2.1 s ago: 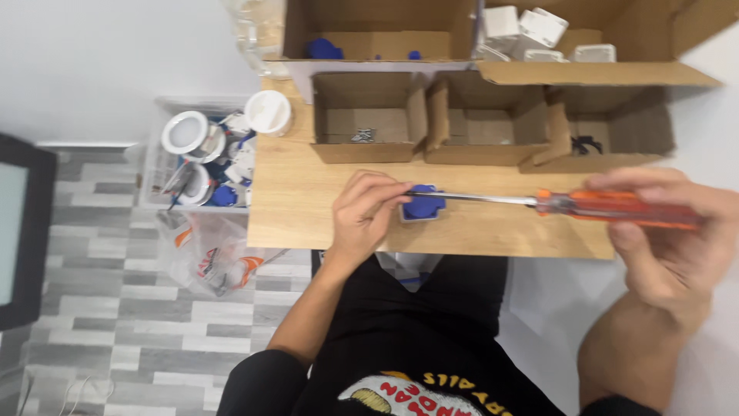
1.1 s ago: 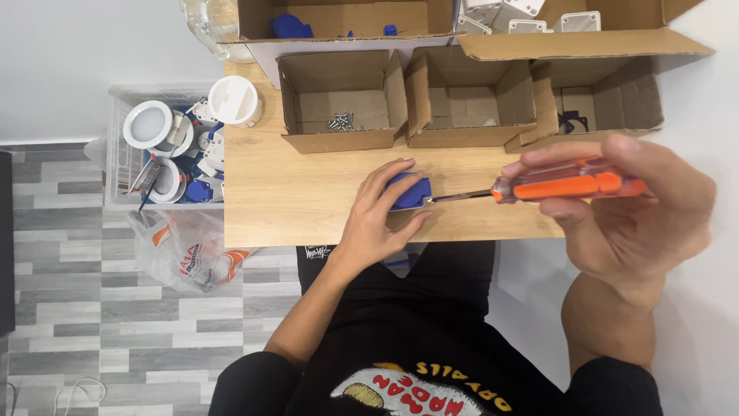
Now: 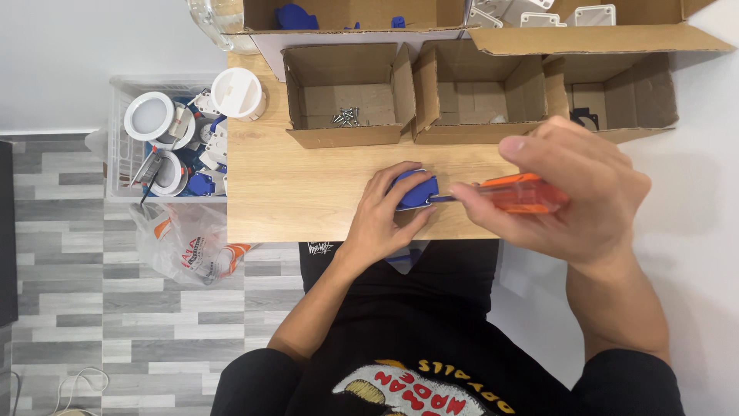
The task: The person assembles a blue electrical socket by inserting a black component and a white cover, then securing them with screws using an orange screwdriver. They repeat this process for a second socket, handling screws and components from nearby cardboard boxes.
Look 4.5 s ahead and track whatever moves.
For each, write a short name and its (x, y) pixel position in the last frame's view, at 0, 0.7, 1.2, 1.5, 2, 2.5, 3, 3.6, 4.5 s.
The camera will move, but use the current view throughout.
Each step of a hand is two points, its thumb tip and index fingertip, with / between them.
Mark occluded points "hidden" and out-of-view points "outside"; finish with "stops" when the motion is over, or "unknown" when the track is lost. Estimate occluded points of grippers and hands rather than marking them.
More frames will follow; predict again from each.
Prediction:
orange-handled screwdriver: (497, 194) (493, 188) (483, 192) (487, 195) (491, 185) (482, 193) (499, 192) (486, 201) (479, 199)
right hand: (453, 187)/(502, 144) (488, 193)/(515, 147) (444, 223)/(494, 146) (518, 209)/(491, 160) (439, 179)/(502, 148) (508, 207)/(497, 151) (456, 171)/(505, 158) (486, 207)/(494, 165) (486, 218)/(484, 175)

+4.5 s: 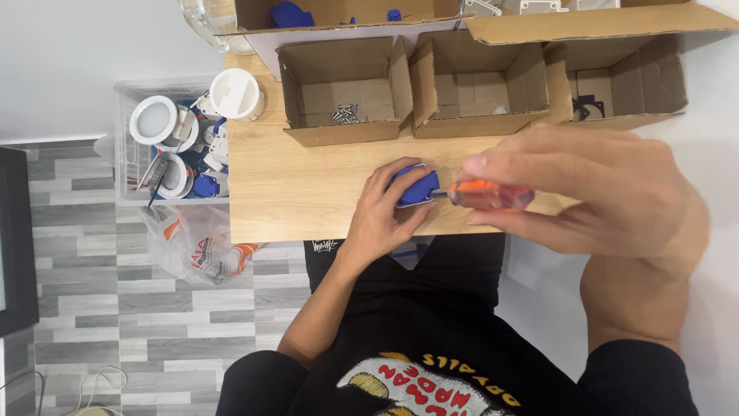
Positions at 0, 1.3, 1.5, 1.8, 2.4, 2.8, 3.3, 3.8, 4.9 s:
orange-handled screwdriver: (471, 194) (467, 193) (461, 197) (483, 208) (459, 190) (461, 195) (482, 227) (538, 131) (492, 116)
right hand: (479, 214)/(475, 170) (421, 195)/(488, 197) (410, 221)/(454, 167) (513, 193)/(456, 197) (434, 211)/(455, 155) (485, 199)/(460, 180) (459, 260)/(473, 240) (577, 148)/(580, 133) (506, 126)/(563, 114)

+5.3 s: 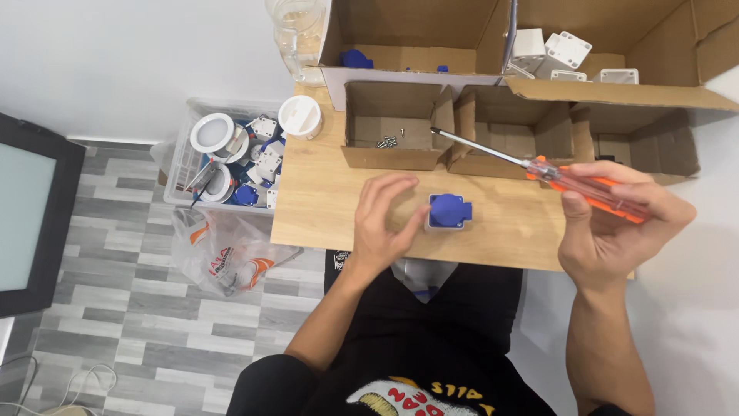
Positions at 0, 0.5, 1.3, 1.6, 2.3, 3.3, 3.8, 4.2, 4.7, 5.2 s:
orange-handled screwdriver: (557, 178) (574, 238) (537, 237) (511, 248) (449, 237) (395, 180) (440, 192) (437, 197) (442, 186) hidden
blue socket with white base: (448, 211) (448, 211) (448, 211) (448, 211) (448, 211) (448, 213) (455, 215) (452, 215) (448, 213) (464, 223)
small silver screw: (433, 133) (423, 188) (408, 200) (402, 208) hidden (430, 214) hidden hidden hidden hidden
left hand: (428, 205)/(414, 181) (432, 190)/(422, 170) (410, 197)/(406, 196) (403, 202)/(399, 205) (433, 294)/(426, 256) (413, 198)/(393, 134) (442, 199)/(459, 158) (441, 208)/(461, 182) (444, 186)/(424, 173) (412, 198)/(442, 227)
right hand: (572, 191)/(628, 192) (600, 253)/(660, 258) (551, 252)/(610, 252) (513, 270)/(561, 248) (436, 260)/(453, 203) (437, 238)/(439, 191) (440, 236)/(442, 193) (438, 235)/(441, 197) (436, 237)/(439, 193) (436, 234)/(448, 212)

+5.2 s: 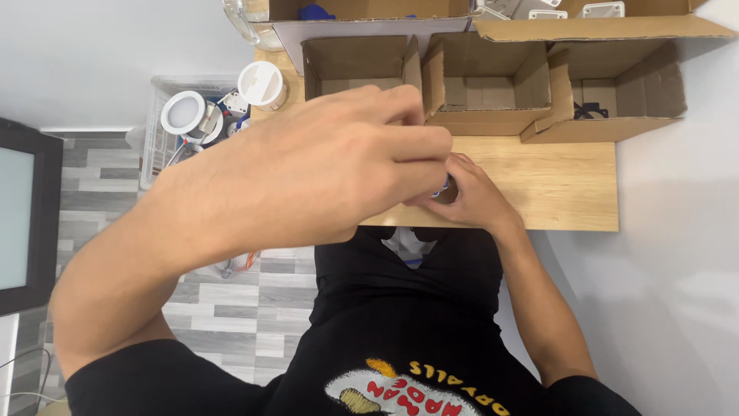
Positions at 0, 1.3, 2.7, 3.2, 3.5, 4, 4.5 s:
blue socket with white base: (442, 187) (429, 183) (429, 181) (428, 182) (428, 183) (428, 183) (435, 187)
left hand: (365, 160)/(398, 190) (424, 198)/(420, 178) (406, 128)/(402, 141) (390, 165)/(421, 194) (398, 173)/(434, 179) (382, 147)/(408, 155) (410, 177)/(431, 176)
right hand: (414, 200)/(426, 176) (411, 200)/(425, 175) (416, 202)/(430, 180) (420, 195)/(426, 176) (423, 196)/(435, 191) (414, 200)/(429, 181) (410, 194)/(426, 173)

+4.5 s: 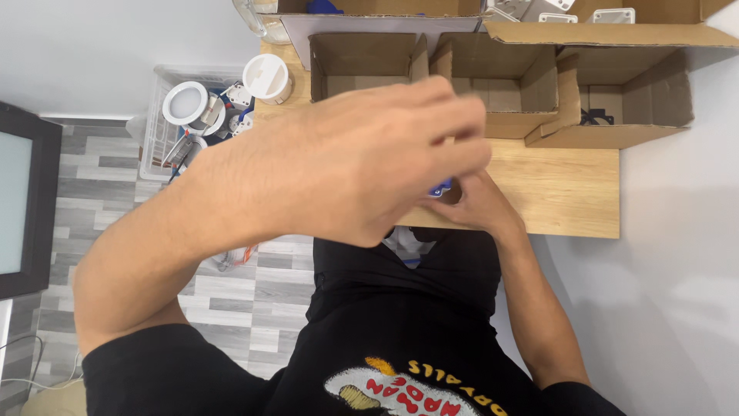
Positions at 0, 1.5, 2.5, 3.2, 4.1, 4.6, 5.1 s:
orange-handled screwdriver: hidden hidden (422, 145) (431, 142) (276, 91) (301, 66) (319, 60)
blue socket with white base: (440, 187) (432, 185) (430, 181) stops
left hand: (421, 177)/(443, 177) (384, 148)/(413, 173) (418, 148)/(442, 108) (417, 129)/(461, 89) (264, 104)/(168, 75) (295, 77)/(254, 64) (314, 75)/(283, 56)
right hand: (415, 194)/(431, 174) (416, 201)/(433, 185) (418, 205)/(424, 157) (422, 206)/(431, 169) (417, 204)/(423, 156) (413, 203)/(418, 155) (416, 199)/(417, 153)

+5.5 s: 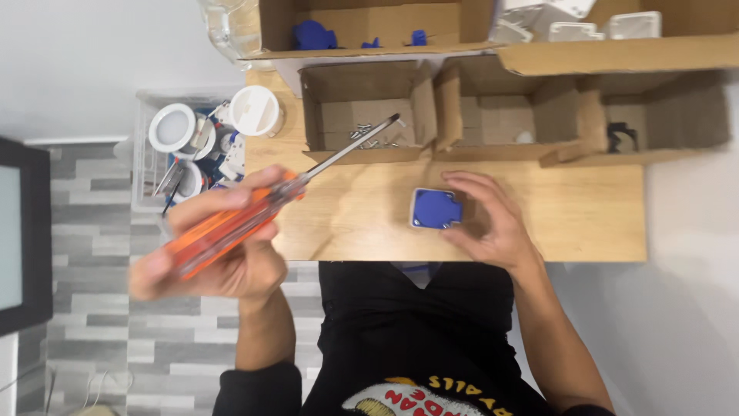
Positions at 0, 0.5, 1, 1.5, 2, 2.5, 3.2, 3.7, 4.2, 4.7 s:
orange-handled screwdriver: (263, 206) (238, 341) (260, 385) (258, 352) (262, 312) (279, 302) (298, 284) (253, 296) (303, 266) (388, 248)
blue socket with white base: (435, 209) (435, 209) (435, 209) (435, 209) (435, 209) (435, 209) (435, 209) (435, 209) (440, 222) (443, 225)
small silver screw: (401, 122) (422, 235) (445, 281) (451, 258) (461, 252) (473, 242) (472, 235) (430, 236) (412, 258) (434, 281)
left hand: (264, 215)/(173, 257) (236, 348)/outside (254, 407)/outside (249, 373)/outside (248, 329)/(148, 354) (263, 319)/(175, 328) (290, 299)/(207, 287) (247, 317)/(128, 351) (307, 268)/(200, 276) (404, 253)/(366, 221)
right hand: (438, 233)/(450, 181) outside outside outside/(571, 405) (447, 267)/(480, 224) (465, 246)/(479, 242) (463, 241)/(478, 238) (406, 244)/(450, 185) (427, 246)/(435, 202) (432, 244)/(436, 204)

